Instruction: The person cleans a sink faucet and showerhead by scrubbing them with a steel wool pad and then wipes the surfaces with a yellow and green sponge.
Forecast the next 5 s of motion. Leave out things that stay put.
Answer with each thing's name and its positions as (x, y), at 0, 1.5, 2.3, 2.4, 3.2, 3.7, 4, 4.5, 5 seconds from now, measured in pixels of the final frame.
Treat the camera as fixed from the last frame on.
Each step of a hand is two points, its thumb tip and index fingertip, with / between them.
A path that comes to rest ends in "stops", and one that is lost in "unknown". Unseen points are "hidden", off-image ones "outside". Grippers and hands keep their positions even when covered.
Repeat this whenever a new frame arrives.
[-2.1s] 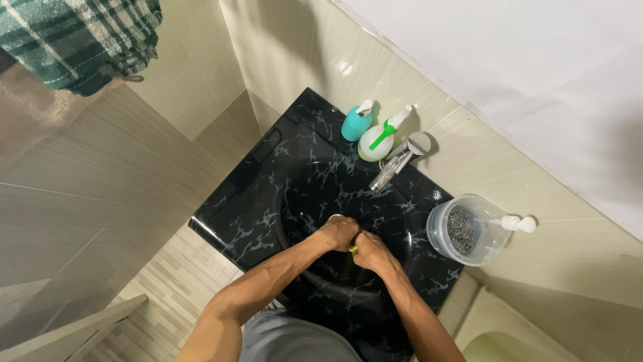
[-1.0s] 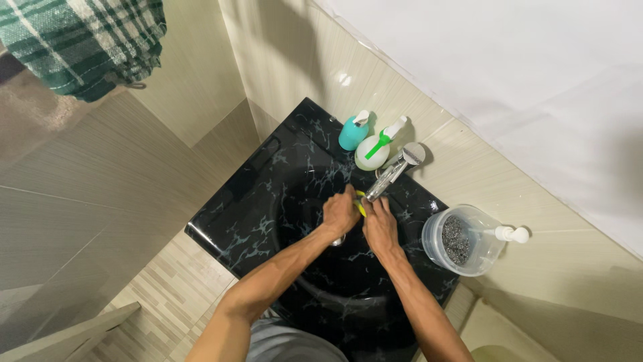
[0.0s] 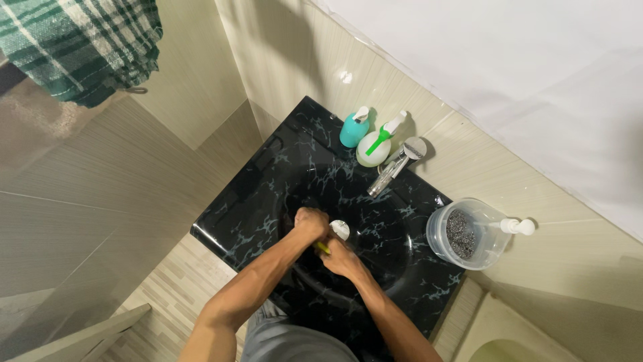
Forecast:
yellow and green sponge: (321, 246) (323, 250) (361, 204) (358, 194) (324, 254) (360, 262) (374, 221) (371, 211) (330, 264)
left hand: (316, 240)/(314, 229) (318, 243)/(318, 232) (359, 204)/(358, 199) (355, 199)/(355, 191) (313, 246)/(317, 233) (350, 264)/(350, 259) (375, 222)/(371, 219) (365, 215)/(372, 206) (317, 257)/(318, 249)
right hand: (321, 253)/(317, 245) (324, 259)/(326, 255) (369, 217)/(365, 198) (366, 206)/(361, 188) (325, 258)/(324, 254) (368, 265)/(366, 254) (381, 236)/(378, 223) (375, 223)/(375, 205) (334, 264)/(336, 268)

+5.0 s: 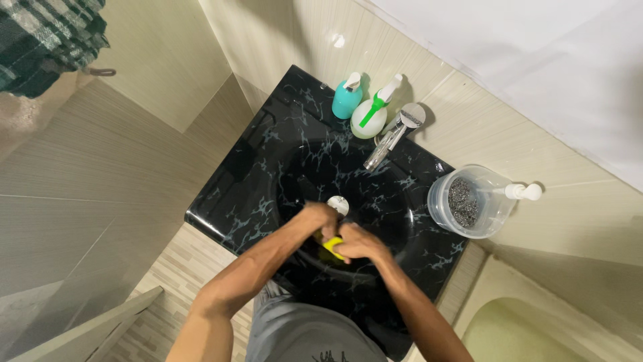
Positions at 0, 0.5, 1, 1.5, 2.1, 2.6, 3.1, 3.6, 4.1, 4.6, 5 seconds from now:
yellow and green sponge: (334, 247) (361, 248) (372, 176) (361, 165) (344, 243) (308, 201) (329, 159) (352, 147) (305, 151) (308, 154) (306, 167)
left hand: (320, 240)/(322, 232) (351, 252)/(350, 243) (367, 180)/(368, 173) (357, 173)/(356, 160) (335, 243)/(337, 236) (314, 176)/(311, 166) (327, 163)/(330, 151) (343, 150)/(352, 139) (299, 151)/(301, 142) (305, 156)/(304, 151) (303, 150)/(300, 149)
right hand: (338, 247)/(341, 251) (373, 255)/(369, 253) (379, 193)/(378, 173) (370, 176)/(366, 156) (346, 249)/(349, 242) (311, 204)/(307, 196) (342, 164)/(336, 159) (339, 174)/(356, 149) (300, 178)/(308, 149) (318, 178)/(312, 156) (317, 165)/(313, 150)

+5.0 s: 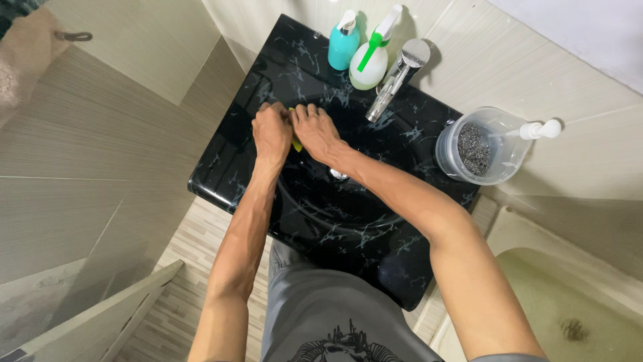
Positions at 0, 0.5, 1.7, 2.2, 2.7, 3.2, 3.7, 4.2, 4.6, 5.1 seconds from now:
yellow and green sponge: (294, 133) (305, 106) (339, 104) (294, 116) (302, 122) (330, 128) (284, 143) (320, 132) (287, 188) (286, 189)
left hand: (288, 113)/(285, 113) (302, 108)/(301, 106) (333, 105)/(333, 100) (285, 118)/(288, 108) (295, 121)/(293, 116) (327, 127)/(323, 120) (280, 148)/(275, 137) (315, 132)/(314, 128) (279, 172)/(274, 162) (455, 243)/(438, 254)
right hand: (307, 129)/(299, 112) (320, 123)/(318, 110) (346, 127)/(342, 109) (283, 151)/(290, 111) (295, 150)/(300, 120) (311, 148)/(325, 128) (282, 169)/(280, 153) (313, 151)/(318, 135) (283, 190)/(289, 189) (290, 187)/(286, 183)

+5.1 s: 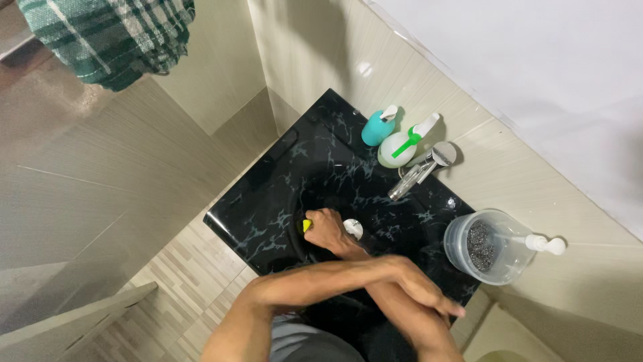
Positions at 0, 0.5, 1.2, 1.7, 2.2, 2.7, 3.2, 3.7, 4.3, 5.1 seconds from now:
yellow and green sponge: (307, 225) (324, 220) (307, 220) (349, 181) (325, 185) (318, 192) (312, 199) (327, 260) (317, 230) (333, 202)
left hand: (461, 318)/(438, 326) (428, 312)/(427, 319) (311, 198)/(308, 184) (346, 182)/(347, 169) (322, 180)/(325, 174) (307, 211)/(311, 195) (308, 187)/(309, 179) (319, 244)/(318, 235) (317, 219)/(311, 211) (319, 204)/(321, 198)
right hand: (312, 225)/(308, 220) (335, 220)/(336, 214) (302, 218)/(304, 216) (343, 189)/(348, 175) (316, 194)/(321, 182) (302, 216)/(303, 208) (308, 204)/(307, 189) (325, 259)/(327, 259) (319, 232)/(313, 231) (331, 205)/(331, 199)

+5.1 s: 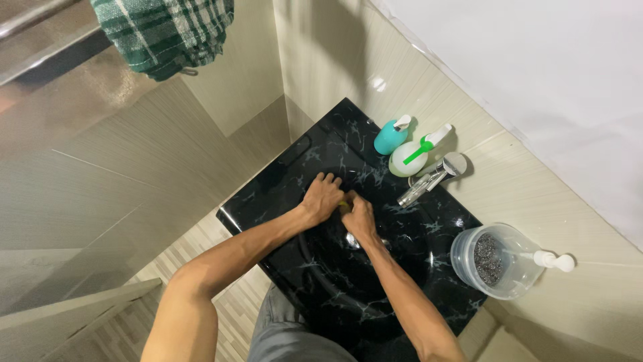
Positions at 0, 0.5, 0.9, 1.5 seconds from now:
yellow and green sponge: (344, 204) (349, 272) (323, 237) (364, 272)
left hand: (330, 206)/(332, 200) (334, 273)/(336, 263) (324, 243)/(316, 219) (350, 276)/(349, 268)
right hand: (342, 207)/(342, 201) (353, 271)/(356, 269) (322, 237)/(320, 236) (366, 274)/(373, 272)

